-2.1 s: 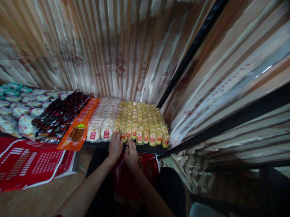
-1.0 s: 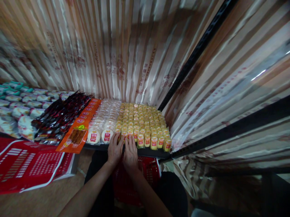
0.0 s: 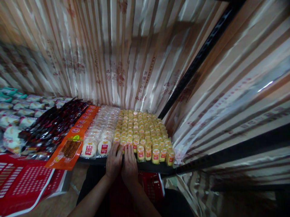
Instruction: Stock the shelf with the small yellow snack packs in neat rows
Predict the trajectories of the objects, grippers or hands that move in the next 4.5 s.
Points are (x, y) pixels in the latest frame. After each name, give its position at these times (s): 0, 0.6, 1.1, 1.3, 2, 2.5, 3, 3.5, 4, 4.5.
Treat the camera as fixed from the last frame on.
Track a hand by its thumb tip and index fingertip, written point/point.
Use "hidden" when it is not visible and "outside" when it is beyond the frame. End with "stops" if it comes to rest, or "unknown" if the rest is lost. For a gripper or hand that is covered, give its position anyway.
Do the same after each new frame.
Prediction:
left hand: (120, 153)/(123, 146) (121, 152)/(123, 145) (120, 154)/(124, 148) (123, 157)/(128, 152) (134, 162)/(141, 154) (135, 160)/(139, 152) (135, 160)/(139, 152) (135, 161)/(140, 153) (139, 160)/(143, 153) (138, 160)/(143, 152)
right hand: (125, 158)/(126, 147) (124, 157)/(126, 146) (137, 169)/(137, 155) (141, 171)/(141, 156) (139, 167)/(140, 154) (138, 163)/(140, 152) (137, 162)/(140, 152) (144, 169)/(145, 157) (142, 165)/(146, 155) (142, 163)/(147, 154)

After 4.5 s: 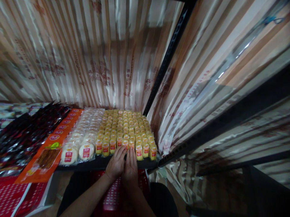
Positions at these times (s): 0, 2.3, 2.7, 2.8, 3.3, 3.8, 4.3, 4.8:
small yellow snack pack with red label: hidden hidden hidden hidden (116, 178) (114, 167) (116, 148) (119, 145)

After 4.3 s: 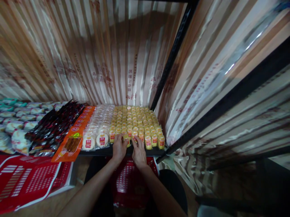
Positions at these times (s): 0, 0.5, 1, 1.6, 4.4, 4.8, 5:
left hand: (126, 139)/(125, 135) (130, 136)/(129, 132) (128, 138)/(128, 133) (129, 141)/(129, 141) (132, 174)/(134, 179) (132, 174)/(133, 177) (130, 170)/(130, 179)

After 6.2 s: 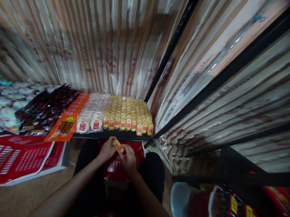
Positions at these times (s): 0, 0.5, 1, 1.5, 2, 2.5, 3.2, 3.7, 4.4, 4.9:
small yellow snack pack with red label: (118, 145) (118, 134) (117, 124) stops
left hand: (116, 146)/(116, 140) (116, 134)/(117, 128) (116, 126)/(118, 120) (115, 127)/(116, 123) (116, 129)/(117, 126) (115, 128)/(118, 126) (115, 127)/(117, 125) (115, 126)/(117, 124) (116, 128)/(118, 125) (118, 129)/(121, 125)
right hand: (121, 152)/(121, 145) (121, 143)/(121, 134) (120, 136)/(119, 127) (120, 136)/(120, 127) (124, 133)/(123, 124) (120, 130)/(121, 123) (119, 126)/(122, 122) (119, 126)/(121, 121) (125, 133)/(125, 125) (125, 133)/(126, 124)

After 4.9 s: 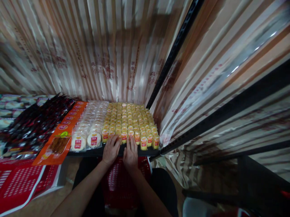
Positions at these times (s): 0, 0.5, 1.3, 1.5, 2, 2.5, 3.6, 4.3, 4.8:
left hand: (118, 144)/(122, 139) (117, 146)/(121, 140) (112, 146)/(115, 139) (116, 149)/(119, 145) (140, 153)/(143, 147) (141, 149)/(143, 145) (142, 152)/(143, 144) (140, 151)/(145, 143) (144, 148)/(150, 143)
right hand: (126, 148)/(127, 138) (127, 148)/(127, 138) (124, 153)/(121, 141) (135, 157)/(133, 146) (143, 155)/(143, 146) (142, 152)/(143, 144) (145, 153)/(146, 144) (148, 154)/(152, 143) (149, 152)/(156, 142)

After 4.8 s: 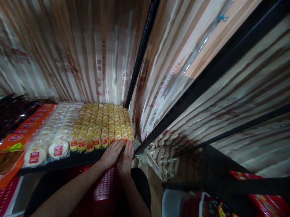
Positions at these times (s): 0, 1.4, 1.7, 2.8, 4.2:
left hand: (119, 150)/(125, 143) (109, 152)/(114, 143) (109, 149)/(114, 141) (115, 129)/(118, 123) (125, 122)/(124, 116)
right hand: (123, 153)/(129, 143) (116, 156)/(118, 143) (115, 153)/(118, 142) (121, 135)/(133, 131) (123, 134)/(133, 130)

